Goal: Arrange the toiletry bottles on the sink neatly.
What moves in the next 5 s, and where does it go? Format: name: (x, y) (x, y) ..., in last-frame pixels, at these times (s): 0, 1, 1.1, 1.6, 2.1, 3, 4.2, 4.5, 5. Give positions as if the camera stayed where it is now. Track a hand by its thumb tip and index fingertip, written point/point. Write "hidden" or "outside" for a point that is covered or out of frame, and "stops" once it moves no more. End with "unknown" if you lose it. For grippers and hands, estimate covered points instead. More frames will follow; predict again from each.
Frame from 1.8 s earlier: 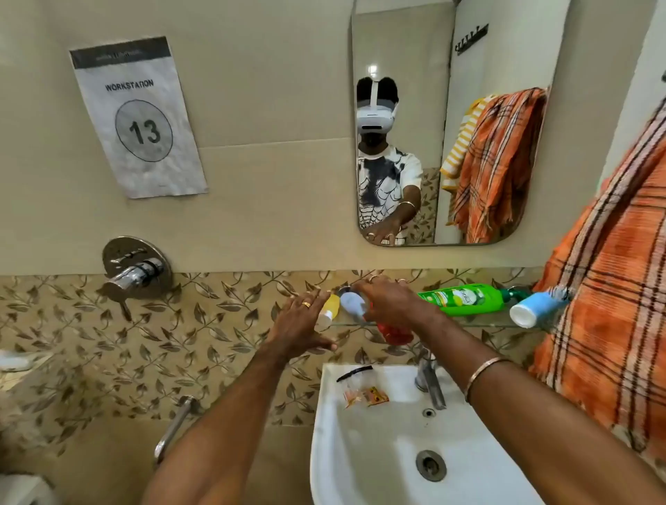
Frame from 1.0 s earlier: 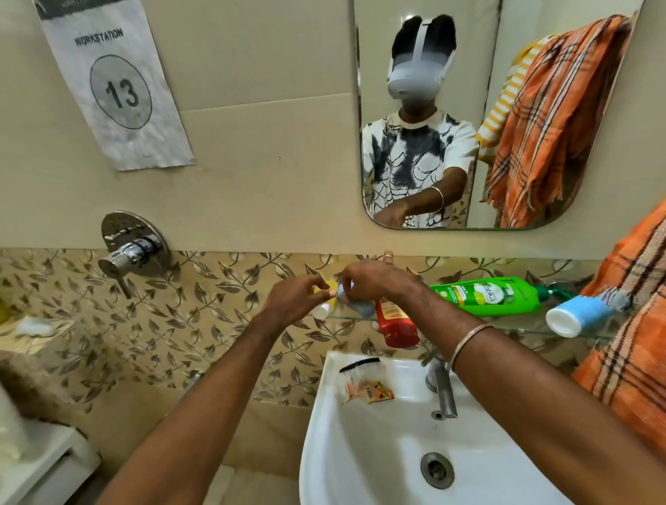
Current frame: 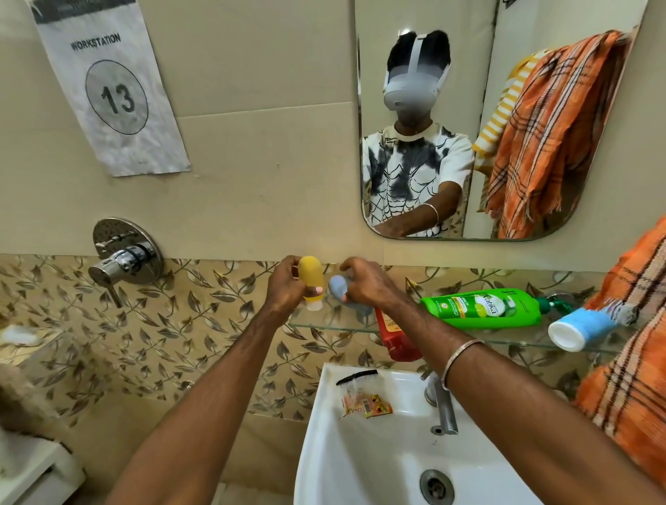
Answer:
red shampoo bottle: (395, 333) (395, 333) (395, 333) (395, 333) (395, 321) (391, 271) stops
left hand: (322, 294)/(308, 270) (326, 297)/(314, 275) (326, 297)/(314, 275) (322, 288)/(286, 268) (396, 315)/(390, 347) (392, 298)/(383, 289) (383, 315)/(374, 302) (376, 314)/(370, 304) (421, 314)/(415, 304)
right hand: (343, 296)/(344, 266) (339, 297)/(345, 274) (340, 298)/(346, 273) (353, 293)/(360, 247) (404, 276)/(401, 257) (396, 248)/(403, 218) (386, 255)/(394, 224) (387, 266)/(397, 225) (416, 273)/(421, 221)

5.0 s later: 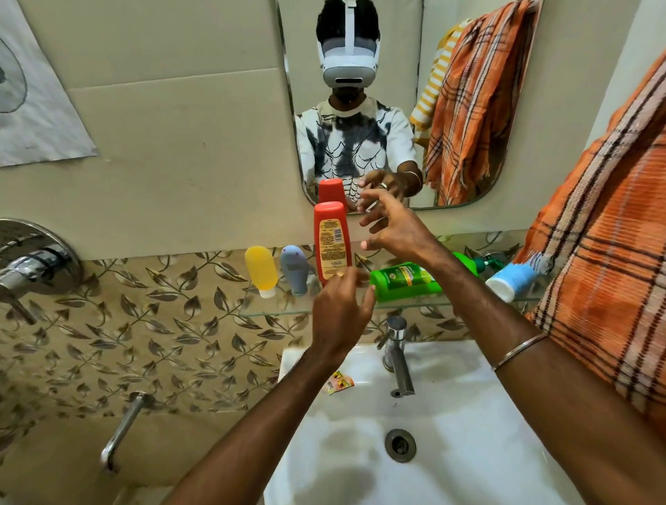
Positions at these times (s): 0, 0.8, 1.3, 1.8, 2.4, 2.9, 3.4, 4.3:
green pump bottle: (420, 278) (438, 272) (435, 233) (396, 224) (390, 224) (392, 226) (391, 232) (389, 240)
light blue and white pump bottle: (512, 280) (512, 280) (516, 280) (510, 249) (449, 250) (444, 249) stops
left hand: (371, 287)/(364, 278) (424, 299)/(409, 261) (435, 271)/(403, 244) (420, 257)/(377, 241) (413, 259)/(370, 240) (413, 261)/(371, 240) (411, 267)/(372, 245) (396, 300)/(360, 262)
right hand: (362, 247)/(362, 194) (540, 229)/(523, 221) (503, 270)/(529, 264) (495, 248)/(529, 236) (427, 263)/(458, 230) (430, 266)/(454, 235) (433, 282)/(452, 251) (428, 293)/(466, 243)

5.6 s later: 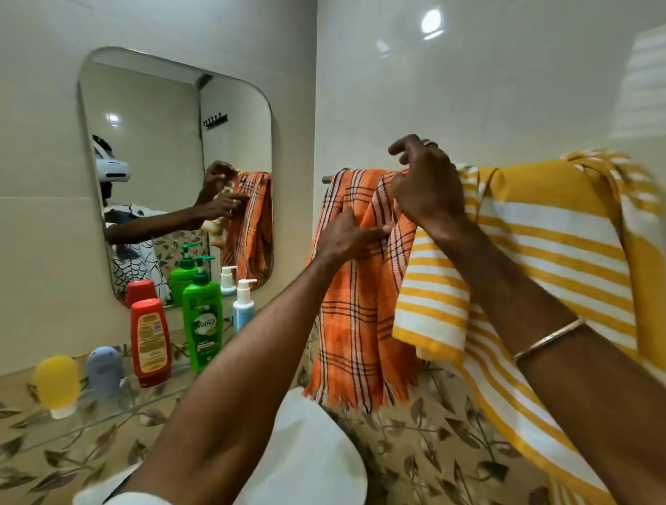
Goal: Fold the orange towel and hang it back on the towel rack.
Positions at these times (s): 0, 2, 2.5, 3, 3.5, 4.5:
orange plaid towel: (362, 286) (228, 451) outside outside outside outside
left hand: (393, 223)/(364, 219) (162, 239)/(233, 239) outside outside unknown
right hand: (403, 174)/(394, 147) (385, 463)/(345, 443) (407, 352)/(363, 377) outside unknown

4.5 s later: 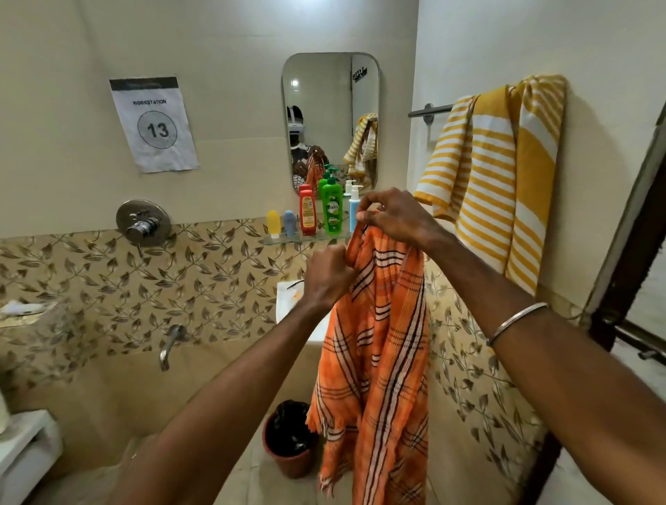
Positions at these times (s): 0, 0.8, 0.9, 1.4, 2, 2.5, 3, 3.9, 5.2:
orange plaid towel: (375, 364) (347, 337) (346, 353) (357, 363) (335, 343) (326, 345) (335, 363) (333, 367) (332, 373)
left hand: (353, 260)/(352, 268) (269, 257)/(264, 265) (295, 242)/(284, 243) (325, 228)/(328, 230) (335, 178)/(339, 189) (293, 183)/(304, 191) (331, 244)/(330, 252) (322, 235)/(319, 238) (341, 253)/(338, 266)
right hand: (357, 211)/(357, 211) (396, 212)/(393, 217) (357, 232)/(362, 232) (360, 229)/(366, 243) (354, 198)/(344, 210) (335, 269)/(327, 285) (339, 246)/(334, 257) (349, 273)/(345, 293) (347, 254)/(340, 272)

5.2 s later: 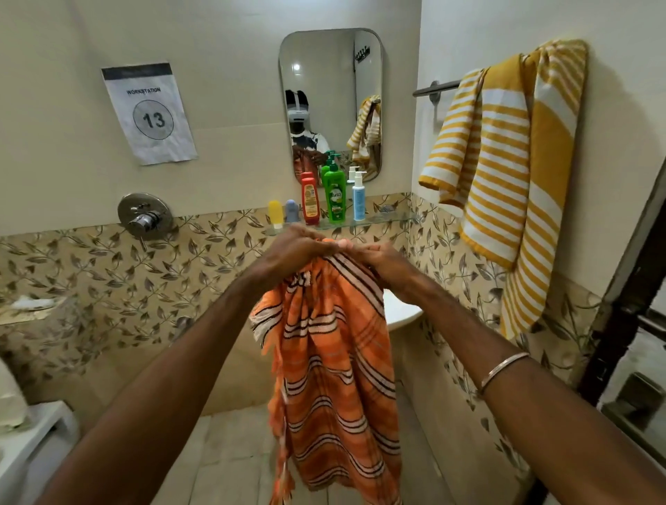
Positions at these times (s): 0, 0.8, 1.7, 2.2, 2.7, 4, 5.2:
orange plaid towel: (333, 370) (336, 374) (337, 379) (343, 383) (336, 389) (334, 391) (331, 389)
left hand: (340, 244)/(337, 258) (341, 252)/(336, 255) (326, 253)/(322, 254) (331, 257)/(327, 262) (340, 273)/(340, 273) (325, 275)/(326, 282) (323, 280)/(322, 283)
right hand: (347, 244)/(340, 264) (346, 252)/(341, 273) (357, 263)/(355, 279) (353, 268)/(355, 285) (342, 260)/(344, 276) (347, 277)/(356, 288) (370, 280)/(375, 291)

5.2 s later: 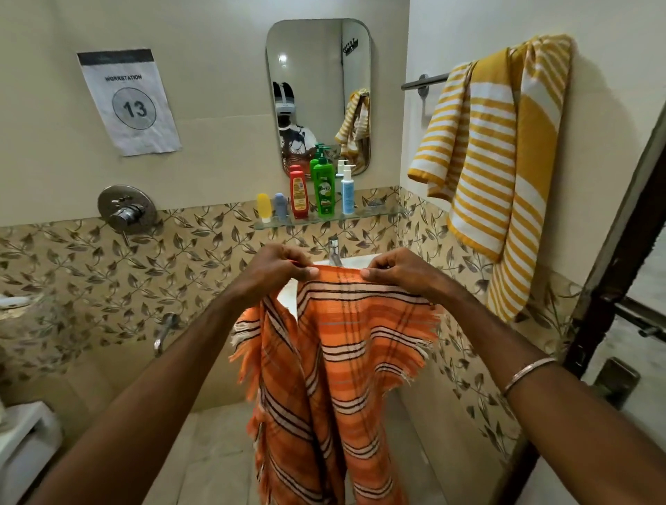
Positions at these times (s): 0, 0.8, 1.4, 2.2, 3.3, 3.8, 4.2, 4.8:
orange plaid towel: (323, 380) (329, 392) (326, 391) (342, 382) (313, 392) (308, 392) (305, 396) (308, 386)
left hand: (314, 272)/(313, 275) (321, 270)/(319, 278) (316, 243)/(315, 259) (307, 257)/(307, 257) (300, 276)/(313, 258) (295, 266)/(306, 249) (285, 263)/(297, 255) (277, 250)/(292, 245)
right hand: (361, 271)/(366, 282) (356, 274)/(348, 272) (341, 283)/(332, 279) (336, 270)/(335, 272) (310, 288)/(313, 283) (303, 288)/(301, 285) (304, 285)/(314, 281) (303, 288)/(312, 285)

